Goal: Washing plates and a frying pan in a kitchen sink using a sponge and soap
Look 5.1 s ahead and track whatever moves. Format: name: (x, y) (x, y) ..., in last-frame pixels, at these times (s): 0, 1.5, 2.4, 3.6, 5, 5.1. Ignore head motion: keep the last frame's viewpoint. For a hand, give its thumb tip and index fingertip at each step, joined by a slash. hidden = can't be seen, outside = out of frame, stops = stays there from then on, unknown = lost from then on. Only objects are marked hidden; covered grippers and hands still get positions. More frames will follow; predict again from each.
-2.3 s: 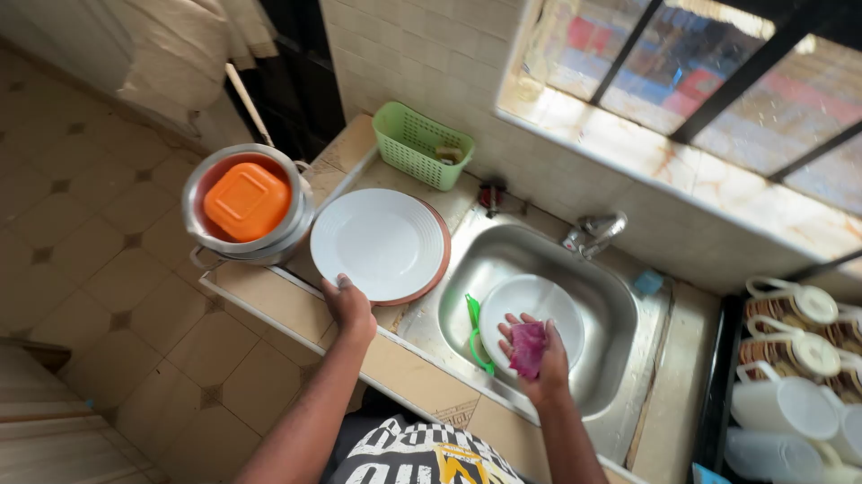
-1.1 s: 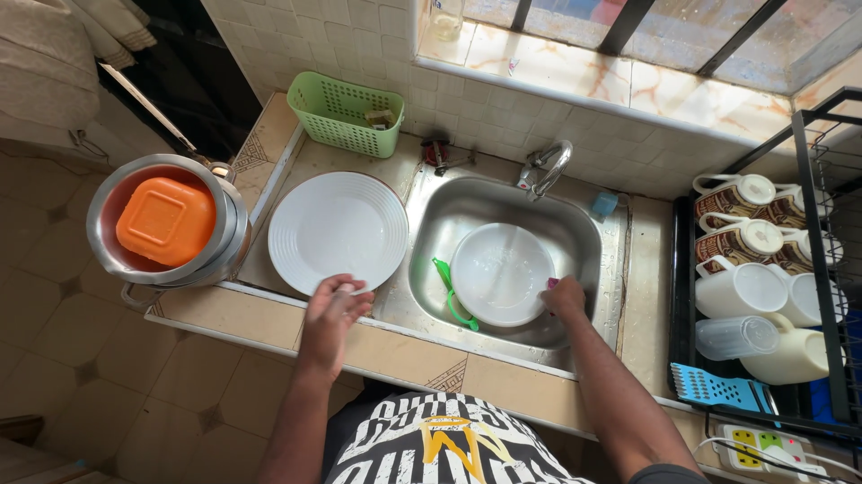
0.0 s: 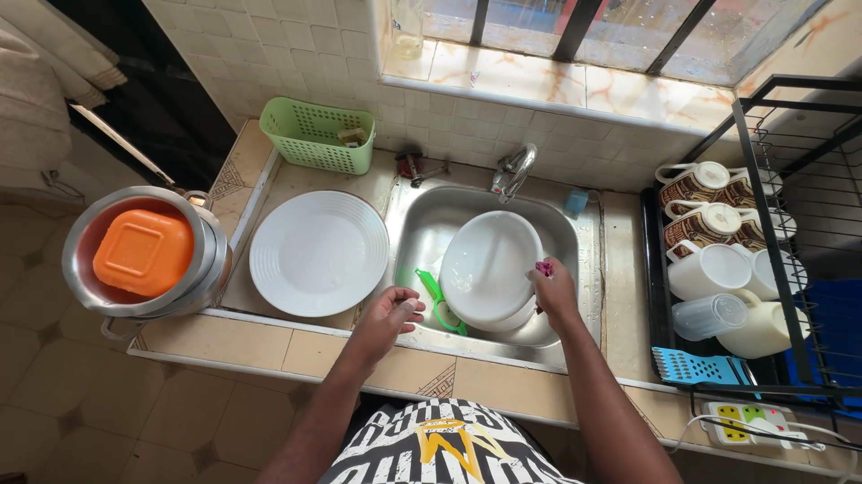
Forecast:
pink scouring sponge: (544, 269) (583, 284) (450, 273) (442, 289) (472, 245) (450, 253)
smooth white deep plate: (492, 268) (477, 270) (474, 262) (480, 275) (492, 285) (489, 288)
left hand: (414, 301)/(417, 298) (441, 300)/(435, 279) (441, 297)/(436, 276) (438, 304)/(440, 278) (440, 307)/(445, 285) (440, 308)/(445, 286)
right hand: (529, 273)/(533, 277) (597, 277)/(584, 273) (458, 298)/(454, 287) (446, 301)/(442, 291) (477, 251)/(471, 244) (454, 261)/(447, 252)

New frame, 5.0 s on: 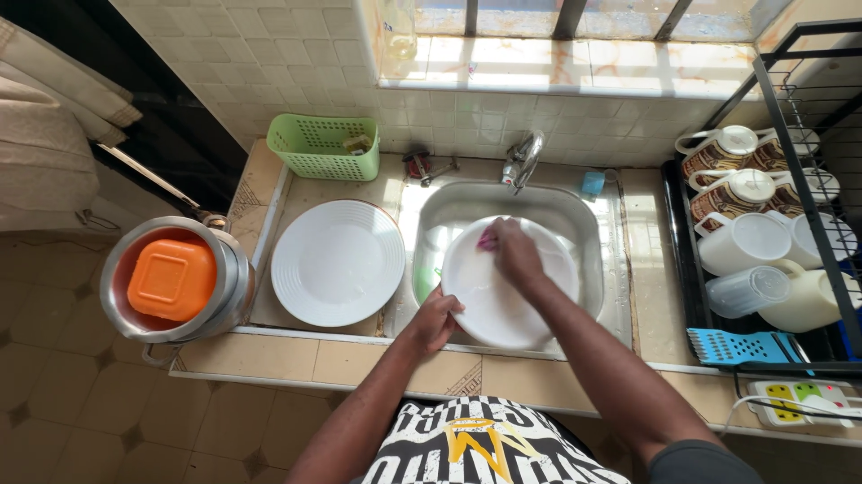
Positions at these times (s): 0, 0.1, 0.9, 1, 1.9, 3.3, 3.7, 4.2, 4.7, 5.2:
pink scouring sponge: (486, 242) (465, 253) (482, 228) (460, 247) (451, 253) hidden (492, 314) (521, 228) (486, 239) (461, 268)
smooth white deep plate: (510, 281) (508, 285) (508, 282) (511, 284) (511, 280) (502, 267) (496, 261) (515, 290) stops
left hand: (460, 307)/(464, 285) (460, 308)/(463, 285) (463, 307)/(465, 281) (463, 309)/(465, 284) (467, 311)/(470, 282) (454, 276)/(458, 270) (454, 284)/(450, 272) (465, 307)/(469, 285) stops
right hand: (493, 247)/(485, 241) (470, 260)/(462, 252) (486, 240)/(488, 233) (462, 254)/(459, 253) (441, 257)/(455, 260) (482, 335)/(484, 331) (492, 323)/(499, 323) (511, 268)/(496, 261) (477, 266)/(464, 270) (453, 296)/(451, 290)

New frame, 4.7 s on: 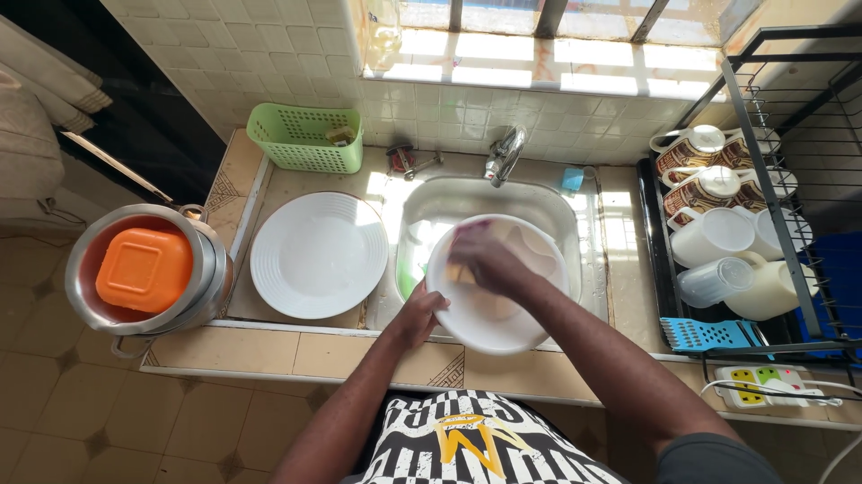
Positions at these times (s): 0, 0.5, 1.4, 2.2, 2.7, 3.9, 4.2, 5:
pink scouring sponge: (470, 231) (446, 260) (437, 268) (494, 241) (431, 299) (439, 312) (503, 300) (434, 238)
smooth white deep plate: (497, 284) (492, 281) (490, 278) (469, 259) (478, 258) (475, 258) (475, 262) (493, 287)
left hand: (445, 303)/(450, 279) (445, 300)/(450, 272) (441, 301)/(446, 274) (433, 292)/(428, 269) (415, 266)/(432, 261) (426, 278)/(435, 268) (435, 291)/(432, 270) (441, 304)/(447, 278)
right hand: (462, 258)/(448, 262) (437, 287)/(436, 281) (432, 275)/(434, 265) (495, 243)/(501, 241) (433, 297)/(436, 296) (443, 308)/(442, 307) (500, 303)/(501, 295) (442, 270)/(448, 269)

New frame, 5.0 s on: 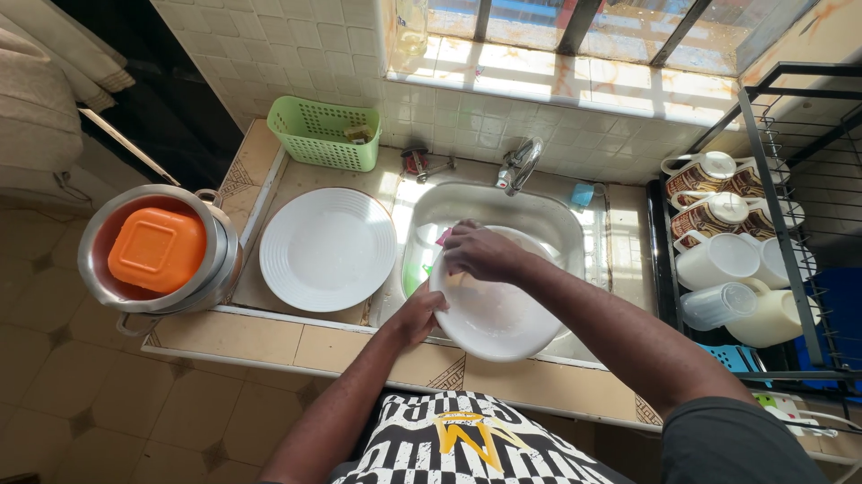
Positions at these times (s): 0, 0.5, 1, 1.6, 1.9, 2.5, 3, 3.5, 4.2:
pink scouring sponge: (444, 238) (516, 246) (503, 297) (537, 268) (515, 273) (526, 278) (503, 285) hidden hidden
smooth white deep plate: (498, 292) (486, 277) (473, 259) (487, 273) (470, 251) (477, 264) (462, 248) (465, 253) (469, 248)
left hand: (445, 305)/(453, 280) (446, 296)/(440, 266) (450, 294)/(435, 258) (446, 277)/(450, 275) (446, 290)/(439, 266) (438, 262)/(448, 265) (441, 288)/(434, 271) (439, 293)/(431, 282) (443, 275)/(428, 270)
right hand: (450, 271)/(456, 270) (519, 248)/(521, 244) (497, 298)/(504, 292) (537, 270)/(536, 258) (511, 273)/(520, 267) (520, 279)/(527, 276) (508, 285)/(517, 282) (522, 272)/(522, 276) (509, 281)/(515, 248)

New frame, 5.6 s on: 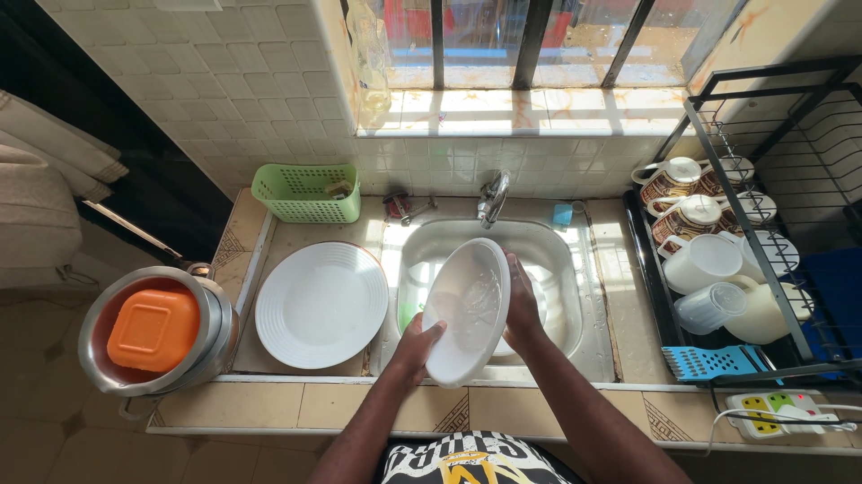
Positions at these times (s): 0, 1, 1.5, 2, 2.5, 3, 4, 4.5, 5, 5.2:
pink scouring sponge: hidden (458, 301) hidden hidden hidden (486, 351) (467, 275) hidden hidden hidden
smooth white deep plate: (467, 312) (439, 313) (458, 334) (455, 338) (463, 317) (449, 305) (440, 306) (443, 310) (455, 322) (465, 328)
left hand: (445, 320)/(441, 316) (436, 317)/(437, 328) (450, 321)/(449, 320) (440, 317)/(444, 313) (436, 316)/(434, 314) (424, 312)/(402, 315) (430, 314)/(416, 320) (438, 318)/(443, 323) (446, 321)/(449, 325) (451, 316)/(446, 327)
right hand: (516, 256)/(494, 251) (450, 357)/(454, 277) (499, 258)/(450, 273) (469, 285)/(427, 309) (495, 307)/(442, 323) (511, 307)/(452, 329) (417, 356)/(464, 286) (444, 310)/(462, 253) (492, 258)/(454, 268) (481, 263)/(449, 283)

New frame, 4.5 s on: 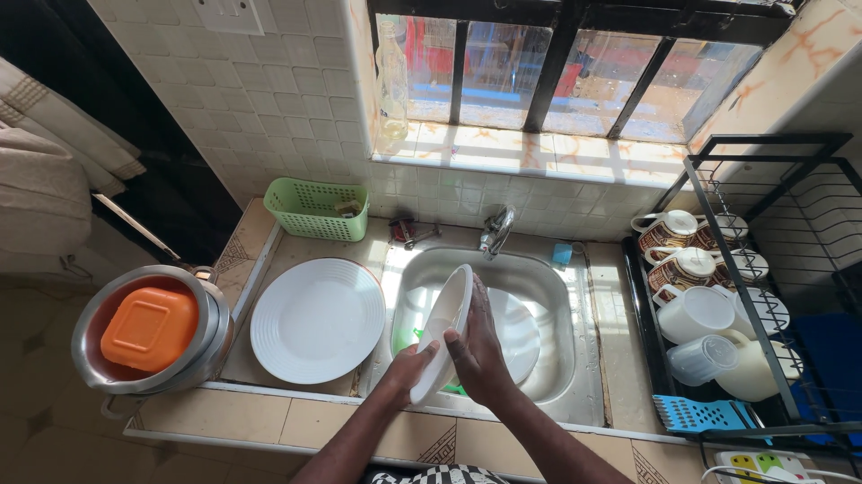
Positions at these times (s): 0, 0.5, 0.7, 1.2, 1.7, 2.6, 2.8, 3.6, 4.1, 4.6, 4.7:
pink scouring sponge: hidden hidden hidden hidden (495, 410) (498, 354) (498, 354) (528, 349) (562, 373) (565, 383) (566, 383)
smooth white deep plate: (442, 333) (452, 347) (462, 354) (460, 333) (469, 331) (335, 325) (320, 320) stops
left hand: (436, 341)/(440, 347) (444, 344)/(445, 349) (450, 340)/(443, 351) (434, 328)/(415, 337) (415, 333)/(406, 343) (299, 368)/(302, 367) (297, 364)/(299, 365) (382, 359)/(376, 365) (459, 352)/(448, 354) (469, 335)/(452, 325) (469, 335)/(453, 325)
right hand: (449, 330)/(469, 277) (497, 285)/(458, 292) (485, 290)/(451, 307) (470, 349)/(435, 348) (533, 347)/(474, 362) (522, 338)/(505, 338) (517, 340)/(501, 338) (545, 338)/(538, 336) (580, 366)/(569, 358) (587, 375)/(574, 366) (587, 375)/(574, 367)

